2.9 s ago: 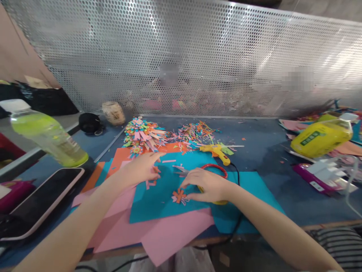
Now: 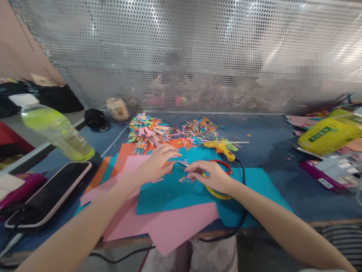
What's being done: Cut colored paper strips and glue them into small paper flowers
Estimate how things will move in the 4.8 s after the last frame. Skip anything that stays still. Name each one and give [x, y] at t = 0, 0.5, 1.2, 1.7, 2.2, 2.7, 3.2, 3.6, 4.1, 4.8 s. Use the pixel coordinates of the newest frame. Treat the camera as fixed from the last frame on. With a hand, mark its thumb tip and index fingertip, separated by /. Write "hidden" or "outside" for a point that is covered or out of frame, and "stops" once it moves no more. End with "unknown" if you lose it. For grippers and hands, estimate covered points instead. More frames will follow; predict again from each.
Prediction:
small pink and orange paper flower: [187, 178] [190, 167] [188, 168] [188, 174] [188, 178] [187, 181] stops
notched pink paper sheet: [123, 175] [123, 175] [123, 175] [123, 175] [123, 175] [123, 175] [132, 177] [136, 175] [177, 199] [174, 172]
left hand: [176, 163]/[182, 157] [188, 170]/[188, 160] [188, 173]/[187, 158] [161, 141]/[161, 136] [154, 154]/[159, 151] [146, 152]/[151, 150] [154, 162]/[153, 149] [153, 152]/[151, 134] [188, 174]/[190, 147] [169, 160]/[166, 160]
right hand: [192, 175]/[186, 171] [198, 160]/[197, 154] [194, 171]/[191, 158] [192, 174]/[189, 165] [192, 177]/[188, 169] [192, 177]/[188, 172] [196, 168]/[190, 168] [196, 168]/[191, 163] [192, 175]/[191, 177] [223, 178]/[214, 169]

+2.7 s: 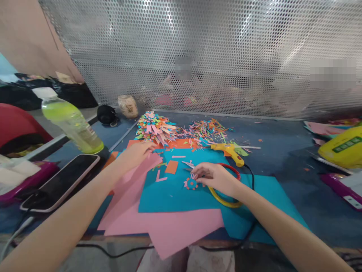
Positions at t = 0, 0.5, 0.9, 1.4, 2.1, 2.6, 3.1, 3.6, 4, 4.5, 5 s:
scissors with yellow and red handles: [219, 185] [219, 185] [219, 185] [219, 185] [215, 176] [218, 159] [217, 166] stops
notched pink paper sheet: [136, 172] [135, 174] [137, 171] [167, 190] [167, 170] [163, 156] [166, 157] [169, 162] [171, 165] stops
left hand: [151, 150]/[157, 148] [158, 160]/[158, 147] [158, 150]/[158, 132] [192, 176]/[196, 148] [174, 159]/[171, 160] [167, 147]/[165, 146] [170, 149]/[167, 148] [173, 154]/[170, 153] [175, 156]/[173, 155] [175, 156]/[172, 156] [177, 159]/[173, 158]
right hand: [196, 180]/[192, 174] [202, 170]/[195, 169] [201, 170]/[197, 165] [197, 177]/[195, 180] [230, 184]/[220, 173] [225, 167]/[219, 157] [208, 172]/[217, 168] [207, 174]/[215, 170] stops

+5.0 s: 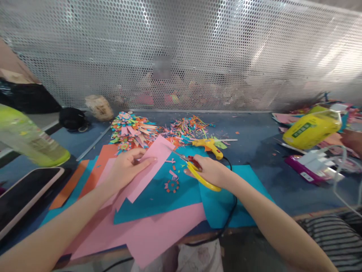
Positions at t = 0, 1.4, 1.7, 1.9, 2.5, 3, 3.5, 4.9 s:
scissors with yellow and red handles: [192, 165] [191, 163] [191, 163] [193, 159] [197, 155] [195, 159] [193, 162] [195, 166]
notched pink paper sheet: [145, 169] [138, 180] [116, 179] [102, 178] stops
small pink paper strip: hidden [170, 157] [170, 157] [170, 157] [167, 154] [178, 170] [178, 173] [147, 151]
left hand: [154, 160]/[152, 159] [151, 167]/[148, 165] unknown
right hand: [185, 171]/[196, 168] [183, 171]/[195, 170] [185, 168]/[196, 167] [186, 164]/[197, 163] [188, 158]/[198, 159] [183, 170]/[191, 163] [181, 174]/[191, 162] [189, 173]/[195, 169]

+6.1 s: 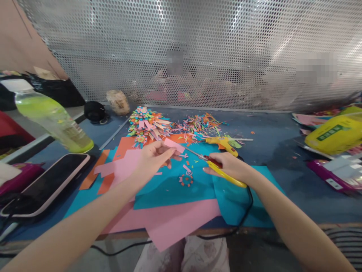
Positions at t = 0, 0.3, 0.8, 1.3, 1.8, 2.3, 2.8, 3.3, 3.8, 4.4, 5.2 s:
small pink paper strip: [174, 146] [174, 146] [175, 147] [179, 151] [181, 153] [180, 153] [180, 153] [181, 154] [181, 154] [183, 156] [178, 150]
left hand: [176, 148]/[175, 150] [176, 149]/[175, 151] [177, 150]/[175, 152] [182, 154]/[181, 157] [184, 155]/[181, 157] [184, 155]/[181, 156] [184, 154]/[181, 157] [185, 156]/[183, 158] [185, 156]/[183, 158] [188, 160]/[187, 161] [180, 151]/[181, 154]

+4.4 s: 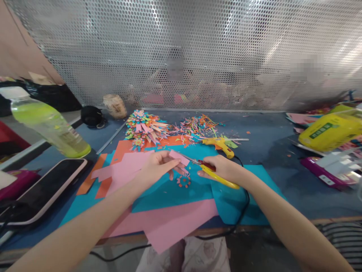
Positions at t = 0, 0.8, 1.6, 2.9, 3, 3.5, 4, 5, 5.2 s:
scissors with yellow and red handles: [205, 167] [209, 160] [207, 161] [202, 168] [204, 166] stops
small pink paper strip: [179, 158] [175, 152] [167, 147] [189, 166] [190, 163] [172, 148] [168, 145] stops
left hand: [184, 162]/[183, 162] [177, 153]/[177, 155] [171, 148]/[171, 148] [189, 169]/[192, 171] [190, 168]/[191, 169] [177, 153]/[177, 156] [172, 149]/[172, 152] stops
right hand: [200, 173]/[212, 172] [201, 165]/[211, 164] [201, 166]/[206, 164] [195, 173]/[199, 167] [195, 171]/[200, 166] [198, 169]/[201, 161] [195, 172]/[203, 169] [196, 171]/[206, 170] [197, 171]/[206, 170]

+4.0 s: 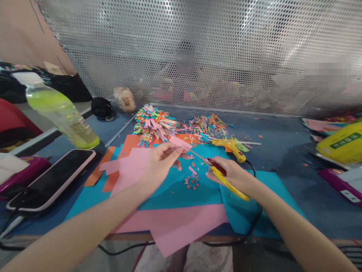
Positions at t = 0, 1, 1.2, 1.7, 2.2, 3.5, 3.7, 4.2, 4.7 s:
scissors with yellow and red handles: [214, 168] [215, 167] [215, 168] [215, 168] [215, 168] [214, 168] [213, 168] [213, 168] [217, 160]
small pink paper strip: [180, 144] [183, 145] [182, 145] [182, 145] [183, 145] [189, 151] [188, 151] [193, 156] [185, 150]
left hand: [184, 149]/[184, 152] [186, 150]/[185, 153] [186, 151]/[185, 153] [187, 150]/[186, 153] [187, 150]/[186, 153] [193, 155]/[192, 159] [192, 155]/[192, 158] [196, 161]/[195, 164] [191, 154]/[188, 156]
right hand: [206, 174]/[213, 172] [207, 174]/[217, 173] [208, 173]/[218, 174] [208, 174]/[218, 174] [208, 174]/[220, 174] [207, 174]/[216, 173] [206, 174]/[217, 174] [206, 174]/[217, 174] [209, 164]/[221, 166]

